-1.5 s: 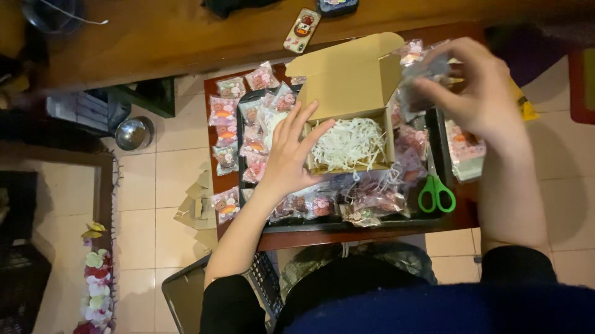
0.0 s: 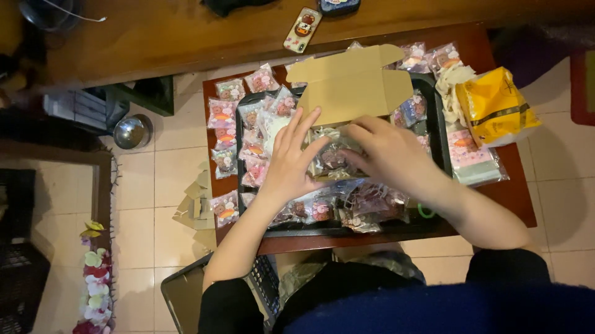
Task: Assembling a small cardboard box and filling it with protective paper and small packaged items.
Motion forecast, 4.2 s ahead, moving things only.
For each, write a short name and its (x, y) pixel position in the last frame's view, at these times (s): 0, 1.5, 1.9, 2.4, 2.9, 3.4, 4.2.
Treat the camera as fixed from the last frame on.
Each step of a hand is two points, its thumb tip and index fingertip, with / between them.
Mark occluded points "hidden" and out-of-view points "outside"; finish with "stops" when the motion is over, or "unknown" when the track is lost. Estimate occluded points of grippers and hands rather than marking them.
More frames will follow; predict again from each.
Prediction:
bluish packet with bear: (411, 109) (393, 122) (371, 157) (362, 155) (369, 151) stops
pink packet with bear: hidden hidden hidden hidden hidden (409, 116) (344, 146)
left hand: (328, 184)/(328, 141) (326, 188)/(326, 128) (328, 189)/(328, 129) (329, 187)/(339, 135) (323, 186)/(337, 135) (327, 189)/(337, 135) (335, 183)/(335, 129)
right hand: (343, 156)/(346, 135) (398, 129)/(398, 104) (371, 151)/(379, 133) (366, 171)/(365, 161) (423, 94)/(427, 77) (410, 124)/(419, 103) (343, 152)/(351, 126)

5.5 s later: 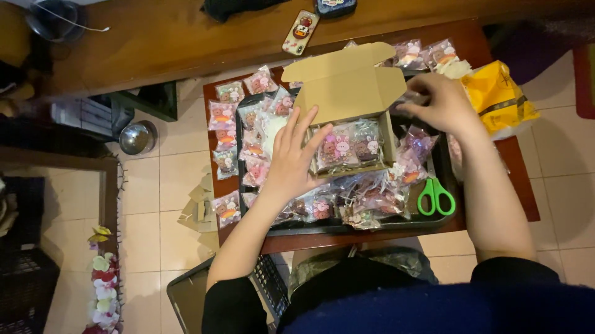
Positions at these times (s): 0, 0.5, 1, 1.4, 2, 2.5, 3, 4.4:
small cardboard mailer box: (349, 122) (347, 123) (346, 123) (346, 124) (349, 119) (341, 125) (334, 140) (333, 130)
greenish clear packet with bear: (412, 99) (393, 126) (371, 137) (371, 141) (365, 132) (365, 132) hidden hidden
left hand: (330, 182)/(328, 126) (331, 183)/(325, 125) (330, 184)/(328, 125) (333, 180)/(338, 133) (344, 180)/(278, 108) (327, 167)/(295, 114) (321, 158)/(293, 114) (319, 160)/(281, 120)
right hand: (402, 108)/(410, 88) (391, 130)/(394, 107) (362, 143)/(367, 122) (359, 157)/(359, 137) (386, 115)/(402, 68) (387, 125)/(393, 107) (375, 180)/(362, 119) (364, 149)/(383, 94)

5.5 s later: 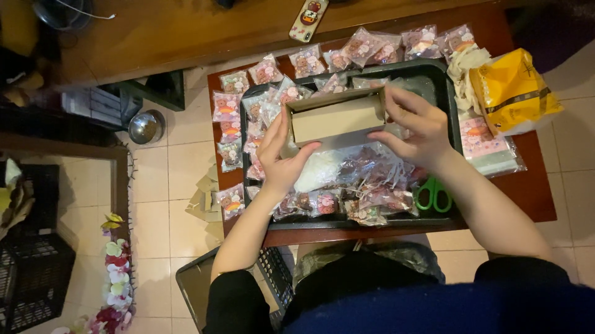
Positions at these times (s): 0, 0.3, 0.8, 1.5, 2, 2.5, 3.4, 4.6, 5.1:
small cardboard mailer box: (337, 120) (337, 119) (334, 118) (330, 119) (333, 120) (341, 117) (332, 132) (333, 137) (328, 139)
left hand: (319, 144)/(285, 108) (318, 141)/(287, 104) (314, 140)/(286, 109) (311, 140)/(285, 114) (310, 140)/(286, 114) (318, 146)/(298, 122) (303, 144)/(283, 125) (302, 137)/(293, 107) (350, 181)/(282, 105)
right hand: (372, 136)/(382, 96) (370, 138)/(379, 103) (369, 136)/(384, 105) (365, 138)/(382, 108) (365, 138)/(385, 105) (375, 129)/(390, 97) (376, 146)/(384, 117) (371, 156)/(387, 140) (370, 166)/(369, 153)

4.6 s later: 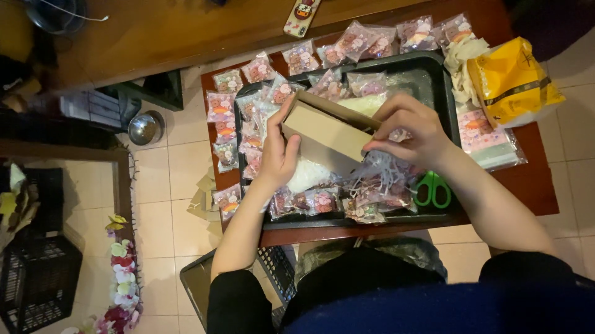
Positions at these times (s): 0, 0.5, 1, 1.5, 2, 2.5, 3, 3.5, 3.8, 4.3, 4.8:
small cardboard mailer box: (327, 133) (322, 135) (327, 131) (324, 130) (321, 129) (316, 135) (329, 131) (336, 143) (333, 145) (340, 141) (331, 128)
left hand: (296, 133)/(286, 103) (346, 177)/(274, 102) (346, 173)/(288, 103) (349, 174)/(345, 156) (351, 168)/(349, 151) (349, 182)/(323, 148) (330, 153)/(285, 107) (332, 163)/(301, 117) (336, 170)/(314, 128) (336, 164)/(314, 116) (321, 150)/(289, 104)
right hand: (366, 151)/(382, 134) (365, 161)/(364, 149) (371, 154)/(367, 146) (372, 159)/(370, 149) (366, 153)/(362, 146) (359, 168)/(352, 138) (357, 164)/(366, 114) (370, 169)/(370, 129) (344, 142)/(328, 113) (356, 133)/(329, 106) (382, 146)/(369, 133)

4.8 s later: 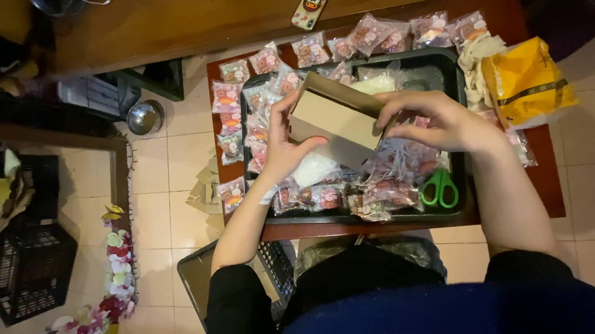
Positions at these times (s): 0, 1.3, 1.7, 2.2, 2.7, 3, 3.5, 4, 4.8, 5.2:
small cardboard mailer box: (338, 121) (339, 119) (349, 121) (336, 121) (336, 122) (337, 123) (341, 127) (347, 117) (343, 107) (351, 120)
left hand: (327, 142)/(297, 94) (328, 140)/(289, 113) (329, 144)/(297, 117) (310, 131)/(287, 101) (313, 132)/(301, 121) (308, 138)/(284, 99) (301, 160)/(297, 103) (320, 165)/(292, 87) (329, 146)/(281, 89) (314, 158)/(300, 105)
right hand: (391, 140)/(378, 126) (365, 140)/(365, 82) (374, 133)/(372, 93) (364, 132)/(368, 88) (365, 130)/(360, 97) (368, 134)/(364, 106) (367, 175)/(382, 113) (373, 161)/(367, 98) (368, 139)/(379, 79) (371, 156)/(378, 91)

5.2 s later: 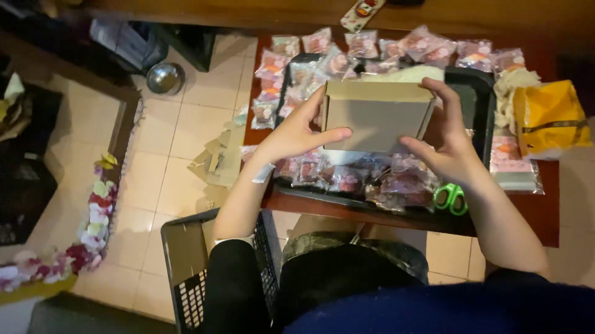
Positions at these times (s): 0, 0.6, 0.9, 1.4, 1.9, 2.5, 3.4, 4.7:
small cardboard mailer box: (377, 116) (234, 201) (189, 236) (205, 234) (205, 234) (205, 234) (205, 234) hidden
flat die-cut cardboard box blank: hidden hidden hidden hidden hidden (231, 164) (228, 165) (331, 34)
left hand: (346, 135)/(342, 85) (190, 225)/(172, 191) (157, 259)/(152, 247) (170, 266)/(150, 280) (208, 172)/(183, 156) (215, 155)/(203, 149) (211, 171)/(204, 169) (251, 66)/(235, 27)
right hand: (400, 143)/(423, 82) (248, 236)/(249, 177) (196, 235)/(191, 212) (201, 218)/(200, 200) (209, 184)/(197, 142) (210, 110)/(202, 80) (199, 131)/(195, 127) (408, 36)/(427, 1)

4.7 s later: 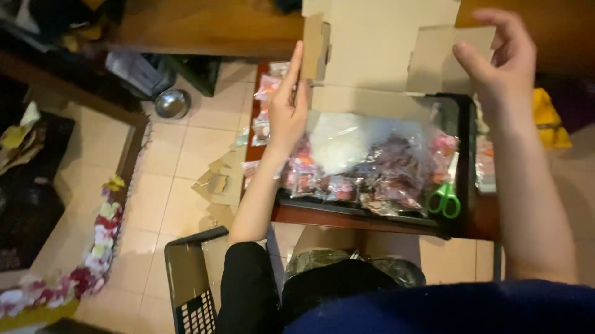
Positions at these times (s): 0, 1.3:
flat die-cut cardboard box blank: (381, 51) (407, 99)
left hand: (302, 80)/(295, 43) (368, 151)/(362, 101)
right hand: (459, 53)/(477, 22) (492, 117)/(472, 91)

